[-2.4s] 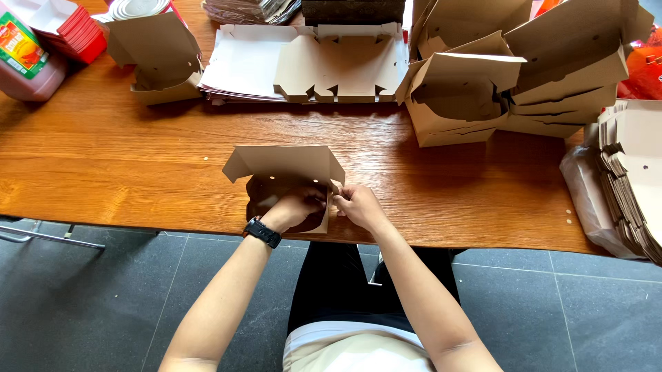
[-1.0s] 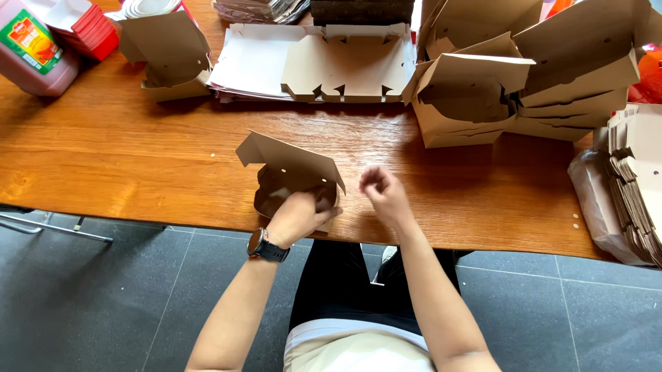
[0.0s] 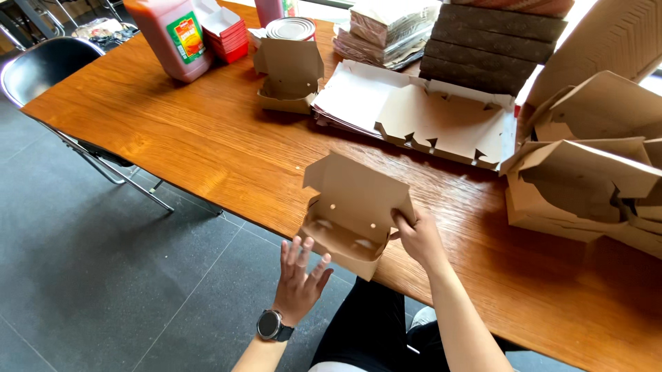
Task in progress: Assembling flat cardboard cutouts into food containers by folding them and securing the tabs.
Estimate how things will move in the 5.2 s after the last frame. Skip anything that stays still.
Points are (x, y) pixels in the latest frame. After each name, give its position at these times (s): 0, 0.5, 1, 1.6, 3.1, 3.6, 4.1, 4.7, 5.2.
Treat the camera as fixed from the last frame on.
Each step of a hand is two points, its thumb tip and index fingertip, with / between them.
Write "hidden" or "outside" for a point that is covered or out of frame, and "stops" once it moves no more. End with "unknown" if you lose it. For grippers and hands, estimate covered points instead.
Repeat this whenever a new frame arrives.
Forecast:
brown cardboard food box: (352, 215) (280, 133) (276, 47) (285, 51) hidden hidden hidden hidden hidden
left hand: (334, 270)/(323, 250) (278, 181)/(281, 175) (266, 80)/(276, 72) (274, 89)/(278, 85) outside outside outside outside outside
right hand: (396, 211)/(389, 212) (367, 198)/(373, 172) (386, 238)/(388, 222) (384, 239)/(385, 225) outside outside outside outside outside

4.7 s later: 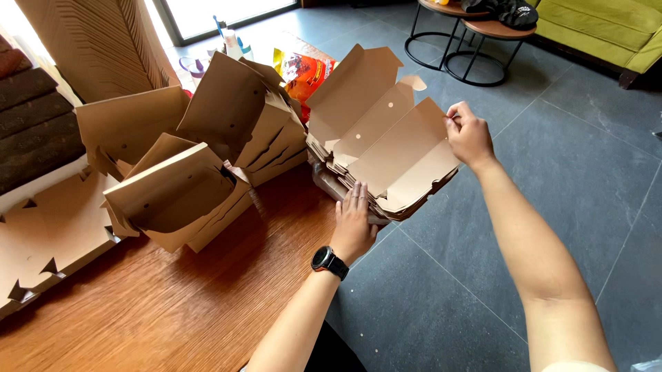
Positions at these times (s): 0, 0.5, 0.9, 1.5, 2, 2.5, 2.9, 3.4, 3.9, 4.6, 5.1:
brown cardboard food box cutout: (381, 132) (375, 113) (314, 151) outside outside outside outside outside outside outside outside
left hand: (373, 230)/(365, 185) (379, 193)/(359, 170) (284, 218)/(287, 234) outside (144, 369)/outside (161, 359)/(158, 369) outside outside (166, 363)/(159, 350) (167, 357)/(161, 358) outside
right hand: (448, 121)/(450, 118) (450, 110)/(450, 105) (402, 158)/(403, 151) outside (194, 361)/(197, 338) (199, 367)/(211, 366) (164, 356)/(167, 353) (156, 363)/(162, 361) (158, 355)/(172, 351) (165, 355)/(177, 344) (159, 315)/(170, 313)

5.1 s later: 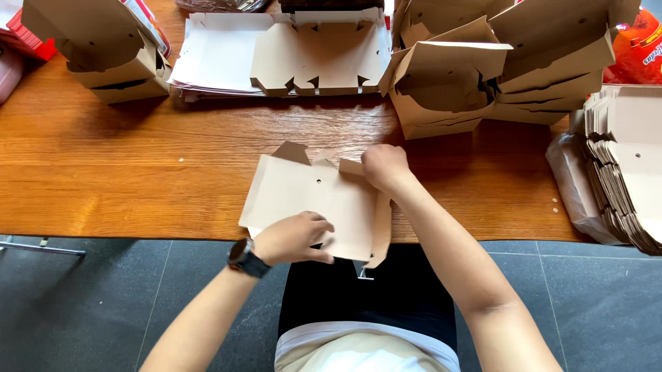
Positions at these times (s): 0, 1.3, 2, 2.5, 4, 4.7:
brown cardboard food box cutout: (319, 205) (320, 212) (319, 219) (320, 220) (319, 219) (328, 222)
left hand: (335, 255)/(331, 235) (374, 204)/(372, 203) (370, 204)/(380, 199) (372, 206)/(380, 203) (383, 198)/(379, 202) (362, 187)/(357, 188)
right hand: (370, 165)/(372, 170) (396, 206)/(395, 214) (387, 199)/(385, 207) (389, 196)/(387, 205) (384, 198)/(380, 205) (380, 227)/(380, 237)

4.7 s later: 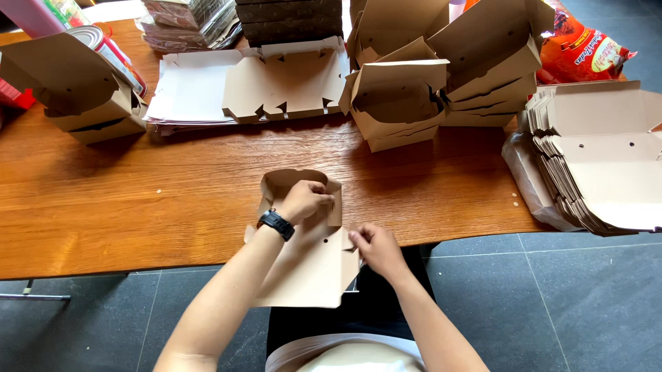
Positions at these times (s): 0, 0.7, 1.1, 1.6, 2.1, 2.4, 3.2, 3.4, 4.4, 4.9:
brown cardboard food box cutout: (303, 238) (300, 245) (296, 243) (297, 244) (288, 238) (286, 234) (290, 223) (290, 222) (304, 216) (309, 214)
left hand: (333, 202)/(329, 203) (337, 213)/(324, 220) (334, 213)/(322, 218) (335, 217)/(327, 217) (323, 216)/(327, 215) (321, 215)/(323, 210) (329, 211)/(326, 212) (328, 212)/(325, 209) (230, 216)/(247, 204) (256, 225)/(270, 218)
right hand: (351, 238)/(353, 247) (338, 219)/(337, 220) (334, 217)/(334, 219) (334, 219)/(336, 225) (332, 218)/(332, 223) (327, 215)/(327, 219) (335, 211)/(326, 208) (335, 209)/(329, 199) (334, 183)/(314, 161) (326, 177)/(311, 158)

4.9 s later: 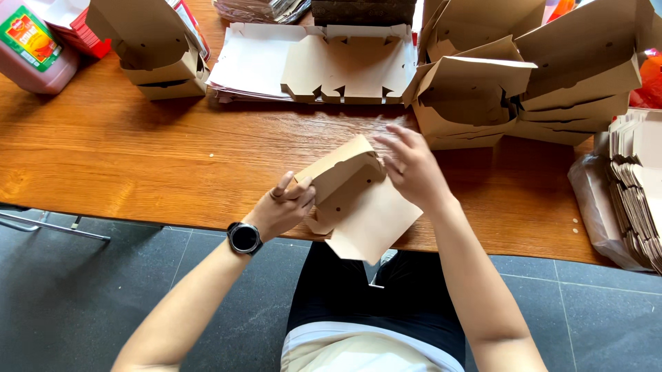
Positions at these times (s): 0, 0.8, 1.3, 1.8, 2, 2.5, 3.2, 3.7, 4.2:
brown cardboard food box cutout: (357, 198) (315, 162) (310, 165) (322, 167) (320, 169) (309, 179) (310, 180) stops
left hand: (303, 200)/(318, 196) (328, 209)/(327, 209) (333, 204)/(333, 203) (343, 197)/(341, 203) (339, 199)/(342, 204) (339, 204)/(346, 197) stops
right hand: (385, 164)/(374, 143) (358, 204)/(360, 206) (362, 185)/(362, 184) (357, 202)/(358, 209) (356, 198)/(357, 206) (352, 197)/(354, 202) (352, 201)/(355, 205) stops

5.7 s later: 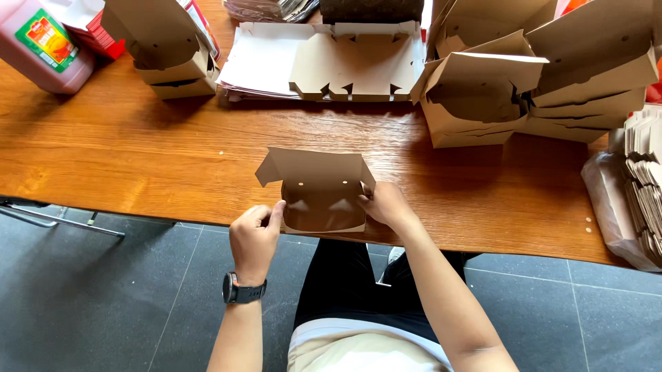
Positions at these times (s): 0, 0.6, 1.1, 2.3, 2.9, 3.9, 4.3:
brown cardboard food box cutout: (321, 192) (350, 181) (376, 185) (403, 204) (400, 218) (482, 170) (518, 65)
left hand: (284, 205)/(279, 231) (307, 166)/(313, 165) (331, 173)/(342, 163) (365, 168)/(369, 161) (358, 177)/(369, 178) (451, 124)/(458, 119) (466, 63)/(473, 41)
right hand: (357, 200)/(369, 205) (385, 197)/(394, 157) (455, 181)/(429, 156) (437, 175)/(436, 159) (446, 178)/(435, 174) (482, 225)/(486, 220) (527, 130)/(529, 128)

